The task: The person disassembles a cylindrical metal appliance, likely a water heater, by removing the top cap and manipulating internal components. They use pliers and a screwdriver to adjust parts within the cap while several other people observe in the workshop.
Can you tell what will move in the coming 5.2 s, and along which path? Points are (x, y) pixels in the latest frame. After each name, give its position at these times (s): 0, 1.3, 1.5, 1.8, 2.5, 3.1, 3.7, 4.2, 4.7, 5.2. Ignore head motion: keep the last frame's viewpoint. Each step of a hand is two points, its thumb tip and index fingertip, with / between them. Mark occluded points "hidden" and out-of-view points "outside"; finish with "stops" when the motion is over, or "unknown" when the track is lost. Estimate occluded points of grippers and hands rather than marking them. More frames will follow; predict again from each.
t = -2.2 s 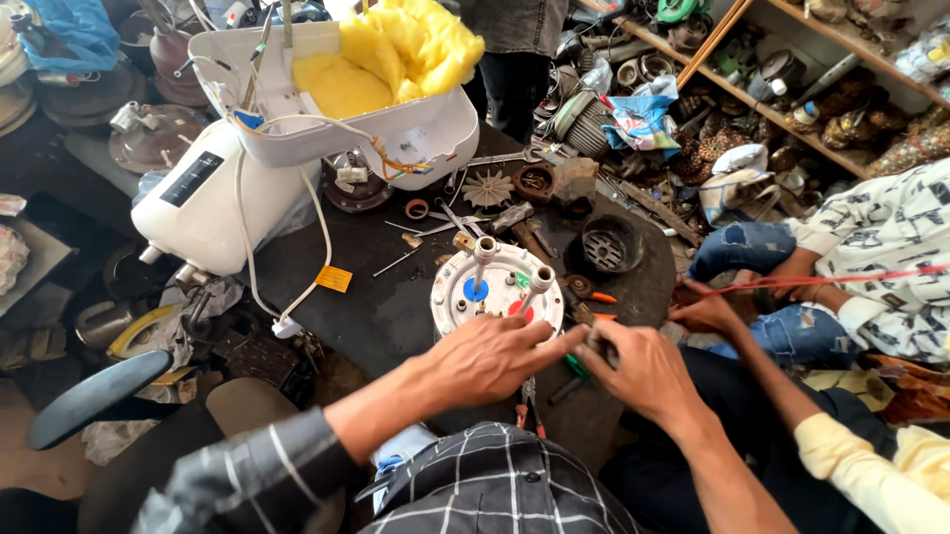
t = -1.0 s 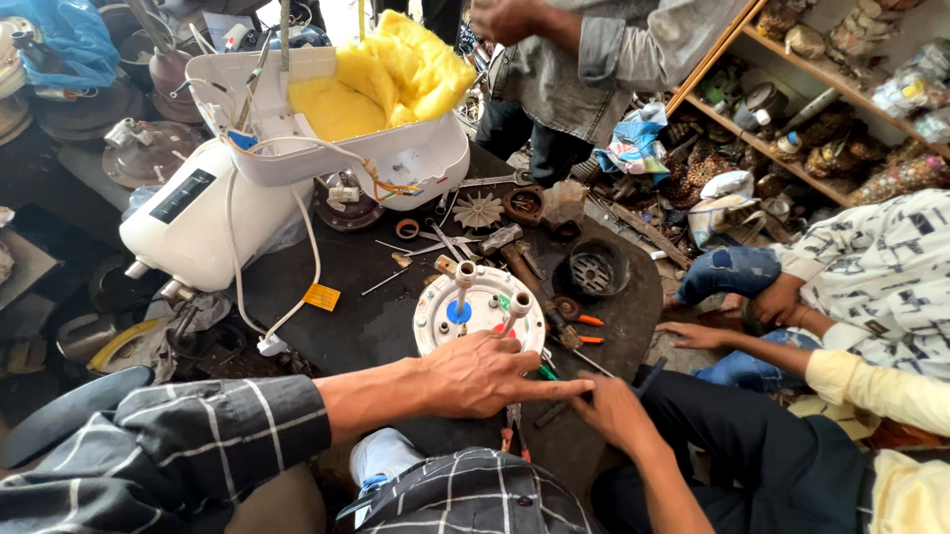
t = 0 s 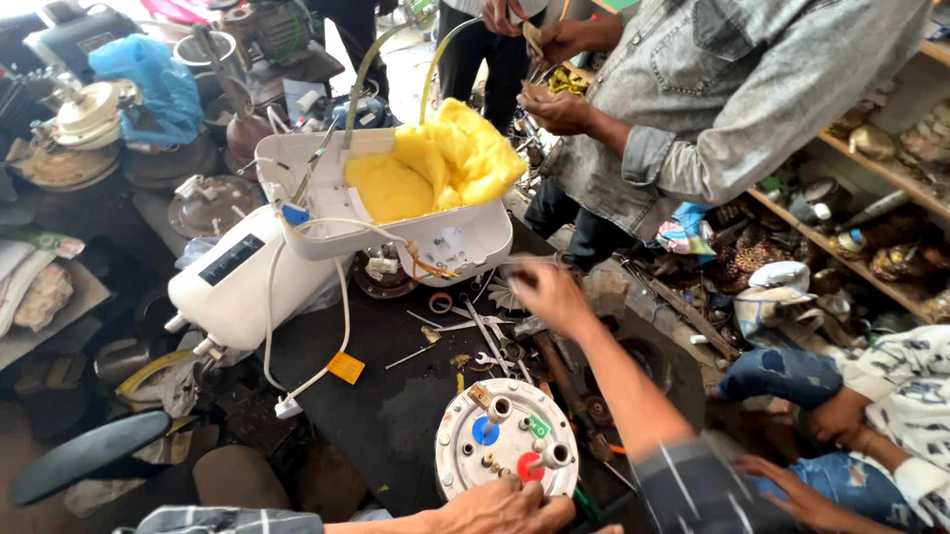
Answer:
cylindrical water heater tank with white cap: (506, 445) (493, 430) (495, 433) (493, 439) (501, 441) (497, 446) (491, 444) (486, 439) stops
left hand: (548, 519)/(592, 508) outside/(601, 494) (535, 531)/(602, 494) (539, 516)/(584, 459) (481, 422)/(483, 338) (478, 430)/(522, 339) (490, 384)/(518, 350) stops
right hand: (517, 283)/(511, 267) (548, 399)/(538, 383) (588, 423)/(578, 407) (565, 499)/(572, 463) (526, 502)/(539, 485) (522, 500)/(542, 501) (520, 502)/(533, 502) (512, 491)/(534, 499) (511, 492)/(529, 493) (509, 486)/(528, 488)

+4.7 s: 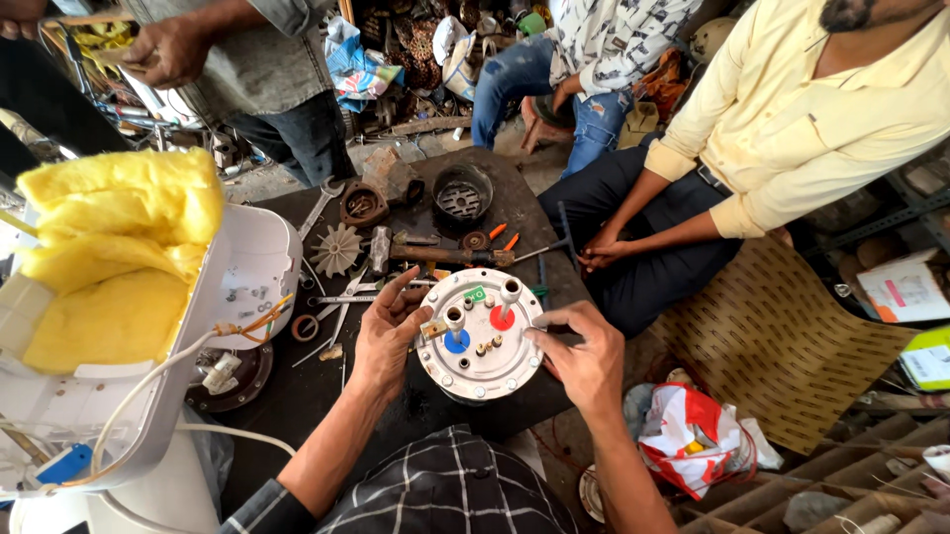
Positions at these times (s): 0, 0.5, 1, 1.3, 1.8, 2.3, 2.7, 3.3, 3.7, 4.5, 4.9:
cylindrical water heater tank with white cap: (479, 337) (479, 337) (480, 337) (481, 337) (480, 339) (477, 330) (471, 329) (465, 338) (463, 340) (461, 340) (456, 345)
left hand: (430, 312)/(416, 271) (431, 311)/(418, 272) (431, 313)/(419, 272) (433, 311)/(419, 272) (433, 314)/(420, 273) (411, 314)/(406, 275) (405, 312)/(403, 283) (390, 317)/(396, 294) (383, 318)/(392, 296) (372, 333)/(383, 308) (362, 354)/(370, 334)
right hand: (533, 334)/(541, 320) (529, 334)/(537, 318) (533, 335)/(543, 318) (535, 342)/(540, 321) (533, 345)/(541, 324) (531, 334)/(541, 318) (527, 338)/(535, 315) (521, 336)/(524, 311) (529, 345)/(520, 323) (540, 336)/(537, 318) (581, 317)/(571, 307)

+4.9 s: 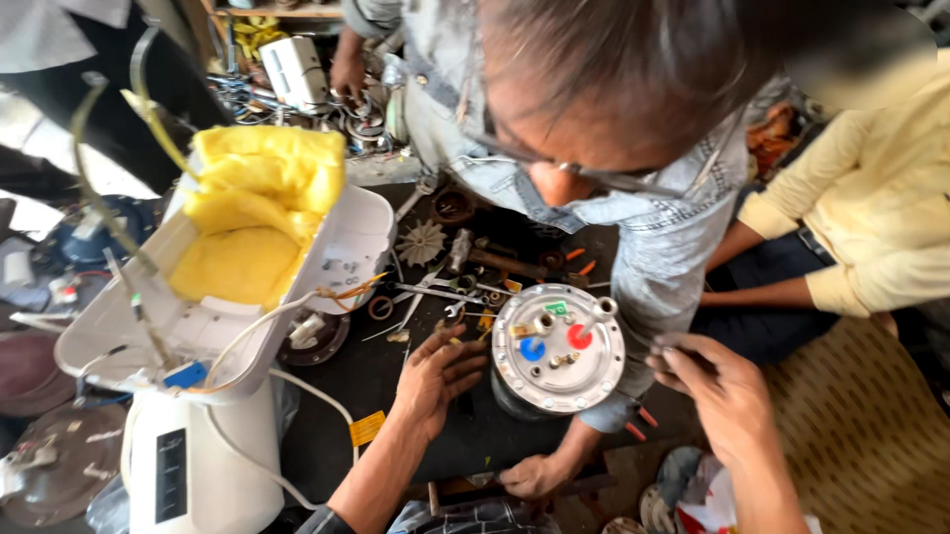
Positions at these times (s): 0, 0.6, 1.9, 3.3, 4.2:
cylindrical water heater tank with white cap: (554, 353) (554, 353) (583, 356) (580, 358) (578, 366)
red-handled pliers: (638, 423) (638, 423) (620, 395) (725, 295) (710, 335)
left hand: (455, 345)/(462, 329) (410, 382)/(419, 367) (583, 342)/(575, 266) (556, 329)/(502, 288) (561, 331)/(502, 287)
right hand: (674, 355)/(665, 343) (415, 374)/(413, 365) (620, 414)/(631, 378) (761, 260)/(785, 255) (712, 285)/(733, 304)

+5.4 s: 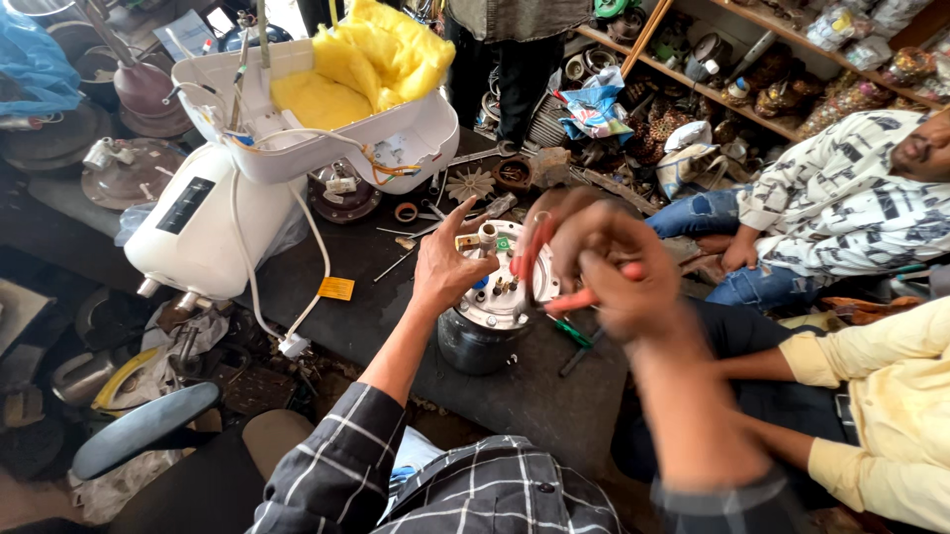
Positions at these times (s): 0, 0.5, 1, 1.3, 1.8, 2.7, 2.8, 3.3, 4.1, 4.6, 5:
red-handled pliers: (549, 282) (537, 277) (537, 283) (504, 281) (498, 259) (466, 263) (475, 266) (469, 266) (504, 254) (601, 383) (571, 386)
left hand: (492, 259)/(472, 193) (492, 261)/(473, 198) (491, 263)/(472, 196) (498, 253)/(471, 194) (487, 256)/(469, 196) (472, 257)/(472, 197) (474, 259)/(471, 196) (469, 259)/(472, 198) (452, 275)/(427, 225) (458, 319)/(468, 273) (459, 326)/(524, 284)
right hand: (577, 246)/(575, 249) (592, 254)/(592, 207) (569, 265)/(577, 221) (550, 239)/(549, 250) (548, 248)/(547, 195) (513, 240)/(493, 225) (520, 246)/(501, 223) (513, 246)/(496, 217) (569, 216)/(562, 205) (669, 368)/(671, 360) (602, 381)/(614, 365)

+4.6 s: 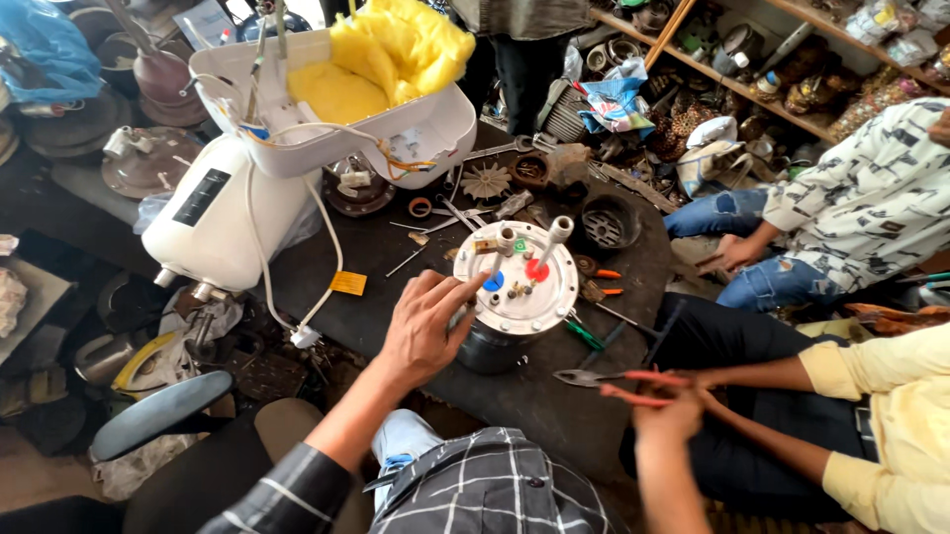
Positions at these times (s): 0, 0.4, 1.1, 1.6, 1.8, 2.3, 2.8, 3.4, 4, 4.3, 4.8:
red-handled pliers: (616, 384) (585, 386) (623, 393) stops
left hand: (473, 316)/(486, 270) (474, 323)/(543, 284) (483, 316)/(527, 256) (475, 324)/(540, 280) (486, 323)/(542, 269) (488, 316)/(524, 252) (481, 323)/(473, 312) (475, 315)/(465, 321) stops
right hand: (689, 374)/(691, 365) (617, 382)/(631, 366) (499, 331)/(503, 312) (512, 338)/(503, 322) (504, 339)/(506, 314) (508, 342)/(509, 313) (500, 338)/(506, 313) (495, 333)/(499, 315) (505, 337)/(499, 311) (497, 335)/(496, 308) (501, 335)/(497, 319)

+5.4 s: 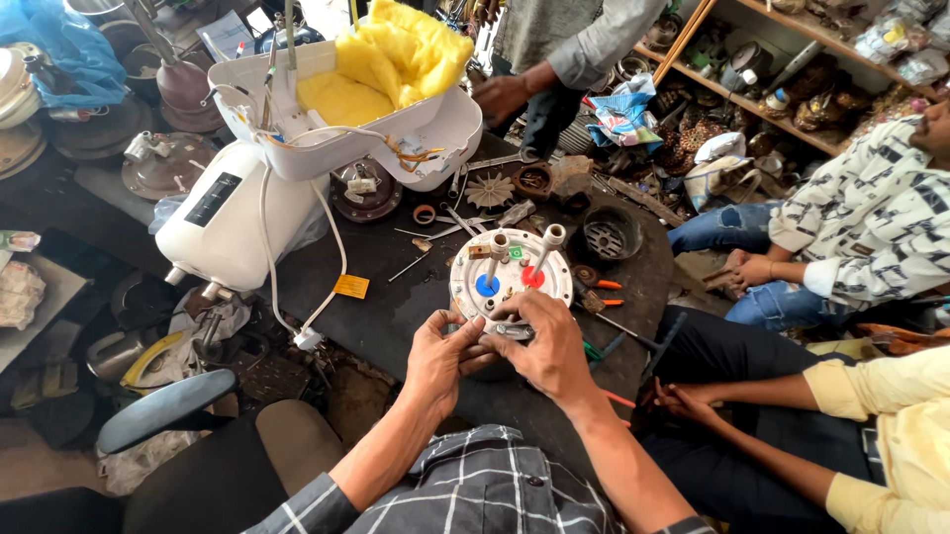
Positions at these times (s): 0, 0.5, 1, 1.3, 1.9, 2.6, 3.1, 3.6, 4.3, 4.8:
left hand: (475, 316)/(465, 319) (475, 316)/(466, 315) (476, 317)/(465, 316) (476, 316)/(465, 314) (475, 316)/(465, 314) (474, 315)/(464, 313) (475, 315)/(465, 313) (478, 316)/(470, 317) (493, 319)/(500, 321) (496, 323)/(500, 322)
right hand: (493, 340)/(501, 318) (489, 337)/(500, 315) (491, 335)/(495, 320) (490, 337)/(501, 313) (498, 334)/(494, 324) (493, 338)/(500, 313) (498, 340)/(493, 323) (519, 323)/(517, 308) (550, 364)/(548, 355) (543, 341)/(554, 320)

